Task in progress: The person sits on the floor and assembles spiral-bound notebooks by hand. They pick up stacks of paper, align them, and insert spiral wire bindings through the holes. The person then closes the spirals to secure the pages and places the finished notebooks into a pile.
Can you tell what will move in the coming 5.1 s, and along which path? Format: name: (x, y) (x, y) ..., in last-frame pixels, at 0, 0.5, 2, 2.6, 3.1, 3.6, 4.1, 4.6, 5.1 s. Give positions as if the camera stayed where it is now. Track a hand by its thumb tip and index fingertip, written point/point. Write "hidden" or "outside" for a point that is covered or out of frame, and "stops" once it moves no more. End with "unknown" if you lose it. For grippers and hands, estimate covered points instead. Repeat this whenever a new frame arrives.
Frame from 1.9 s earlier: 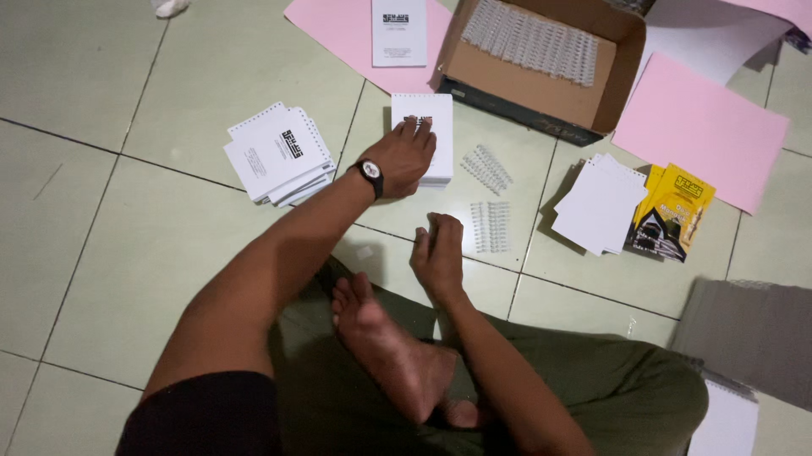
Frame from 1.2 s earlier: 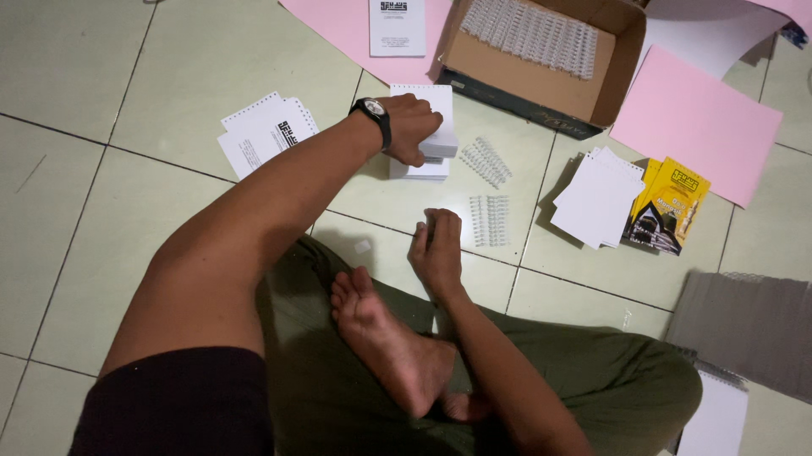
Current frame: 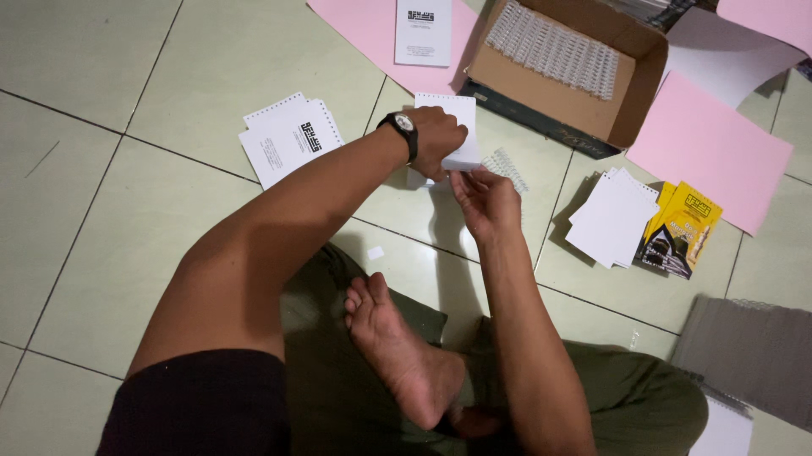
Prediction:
white punched paper stack with printed cover: (448, 128) (447, 128) (449, 127) (450, 127) (440, 130) (441, 135) (475, 118) (475, 228) (463, 233)
left hand: (438, 177)/(449, 137) (439, 178)/(453, 137) (442, 174)/(453, 139) (438, 176)/(452, 137) (431, 191)/(447, 167) (420, 216)/(452, 193) (425, 212)/(438, 192) (451, 247)/(441, 195) (441, 240)/(440, 202)
right hand: (476, 172)/(476, 166) (469, 184)/(472, 167) (465, 193)/(474, 170) (467, 186)/(476, 166) (454, 138)/(459, 150) (454, 138)/(464, 149) (496, 127)/(496, 134) (478, 255)/(495, 233) (473, 255)/(490, 233)

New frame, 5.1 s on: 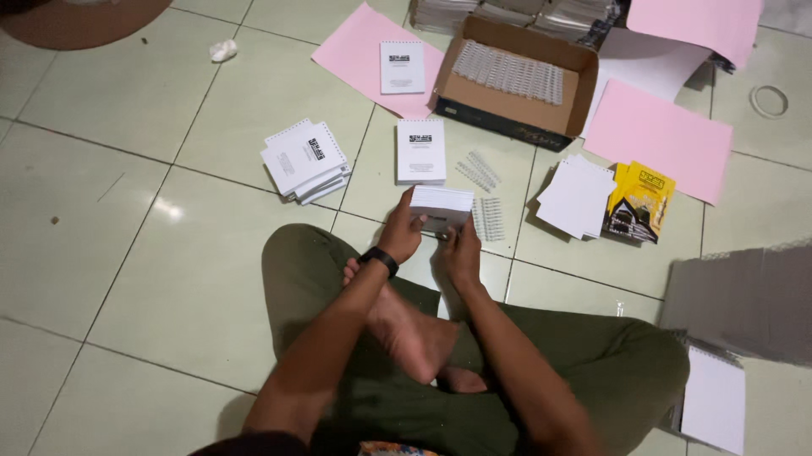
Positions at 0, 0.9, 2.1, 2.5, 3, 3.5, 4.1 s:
left hand: (423, 217)/(419, 185) (427, 214)/(420, 191) (441, 255)/(444, 237) (444, 244)/(443, 228) (443, 240)/(440, 222) stops
right hand: (450, 226)/(462, 207) (451, 231)/(458, 211) (477, 221)/(463, 236) (484, 230)/(460, 245) (479, 231)/(459, 245) stops

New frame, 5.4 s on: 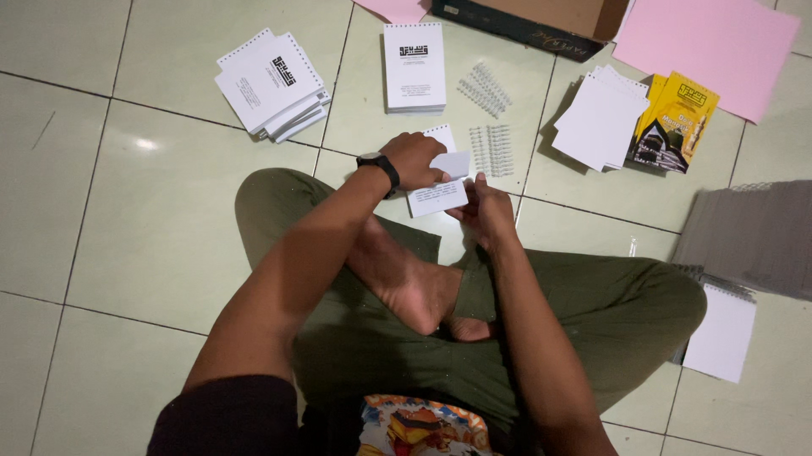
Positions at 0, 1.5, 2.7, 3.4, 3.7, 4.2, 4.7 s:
left hand: (449, 179)/(444, 160) (450, 177)/(445, 168) (449, 177)/(442, 170) (451, 178)/(439, 174) (450, 178)/(440, 175) (452, 178)/(444, 162) (459, 201)/(452, 176)
right hand: (479, 172)/(460, 186) (480, 173)/(459, 187) (472, 182)/(461, 186) (473, 181)/(461, 186) (473, 181)/(462, 186) (466, 185)/(461, 187) (460, 196)/(462, 186)

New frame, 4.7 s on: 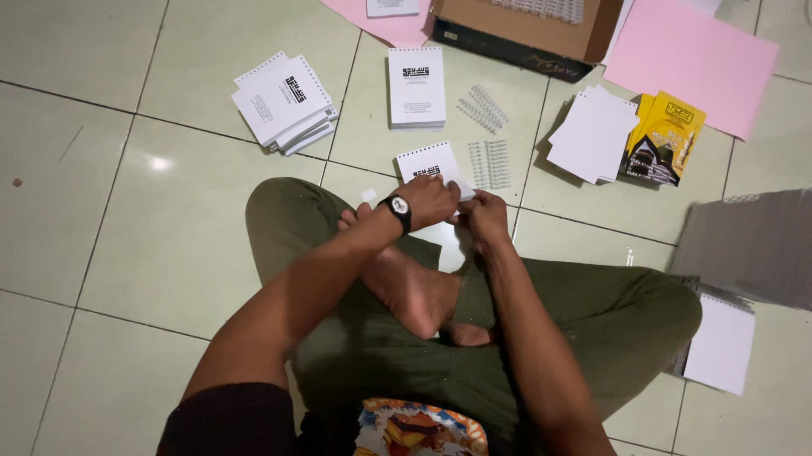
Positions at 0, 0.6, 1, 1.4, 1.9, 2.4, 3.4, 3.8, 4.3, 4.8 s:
white punched paper stack with printed cover: (433, 172) (405, 128) (416, 182) (405, 191) (405, 191) (405, 191) (405, 191) (405, 191) (409, 178) (415, 187)
white punched paper stack with printed cover: hidden (479, 203) (516, 201) (445, 162) (410, 163) (415, 159) (273, 98) stops
left hand: (457, 210)/(451, 186) (407, 154)/(421, 136) (444, 224)/(432, 205) (418, 170)/(414, 153) (391, 177)/(381, 159) (394, 169)/(389, 160) (264, 107)/(239, 97) (264, 106)/(241, 94) (417, 217)/(418, 180) (411, 200)/(390, 191)
right hand: (459, 206)/(461, 197) (510, 219)/(516, 207) (543, 229)/(549, 216) (455, 187)/(465, 165) (431, 177)/(430, 160) (433, 180)/(437, 158) (298, 106)/(299, 87) (297, 104)/(300, 85) (456, 163)/(456, 162) (434, 191)/(444, 182)

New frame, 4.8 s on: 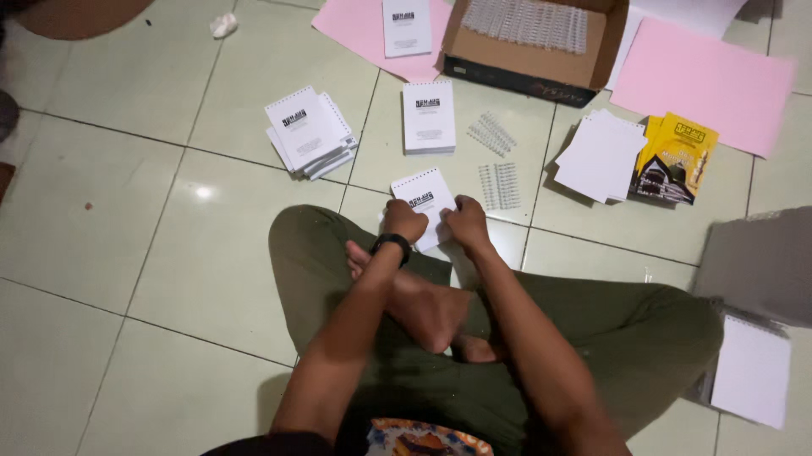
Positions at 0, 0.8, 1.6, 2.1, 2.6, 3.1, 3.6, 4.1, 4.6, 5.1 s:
white punched paper stack with printed cover: (425, 206) (451, 183) (446, 195) (445, 201) (443, 196) stops
left hand: (420, 219)/(401, 211) (442, 190)/(431, 165) (437, 186)/(428, 177) (448, 234)/(447, 219) (449, 221)/(444, 211) (455, 212)/(444, 204) (454, 208)/(446, 198) (452, 202)/(449, 196) (451, 198)/(448, 200) (450, 195)/(449, 196)
right hand: (442, 210)/(453, 202) (468, 201)/(474, 173) (457, 207)/(462, 197) (457, 217)/(463, 217) (493, 192)/(470, 217) (497, 198)/(474, 214) (491, 200)/(472, 216) stops

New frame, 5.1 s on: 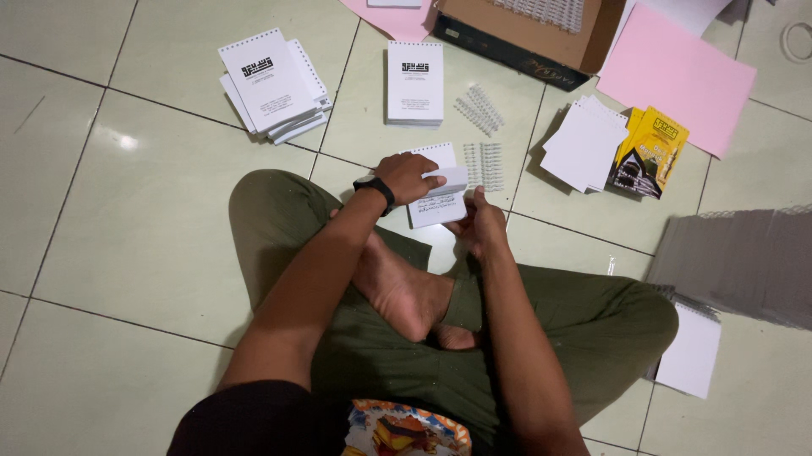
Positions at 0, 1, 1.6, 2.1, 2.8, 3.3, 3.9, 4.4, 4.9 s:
white punched paper stack with printed cover: (434, 172) (435, 173) (435, 174) (436, 173) (436, 173) (432, 177) (403, 109) (452, 199) (449, 186)
white punched paper stack with printed cover: hidden hidden hidden hidden hidden hidden (438, 188) (439, 177) (440, 162)
left hand: (444, 178)/(439, 178) (444, 181)/(439, 180) (443, 184)/(439, 185) (441, 181)/(436, 184) (443, 185)/(439, 187) (443, 204)/(438, 198) (375, 136)/(376, 117) (449, 251)/(449, 224) (435, 184)/(424, 167)
right hand: (481, 184)/(458, 196) (482, 182)/(459, 195) (481, 184)/(460, 197) (480, 185)/(461, 198) (481, 185)/(460, 197) (451, 201)/(454, 202) (458, 203)/(469, 195) (458, 196)/(461, 178) (459, 190)/(462, 176)

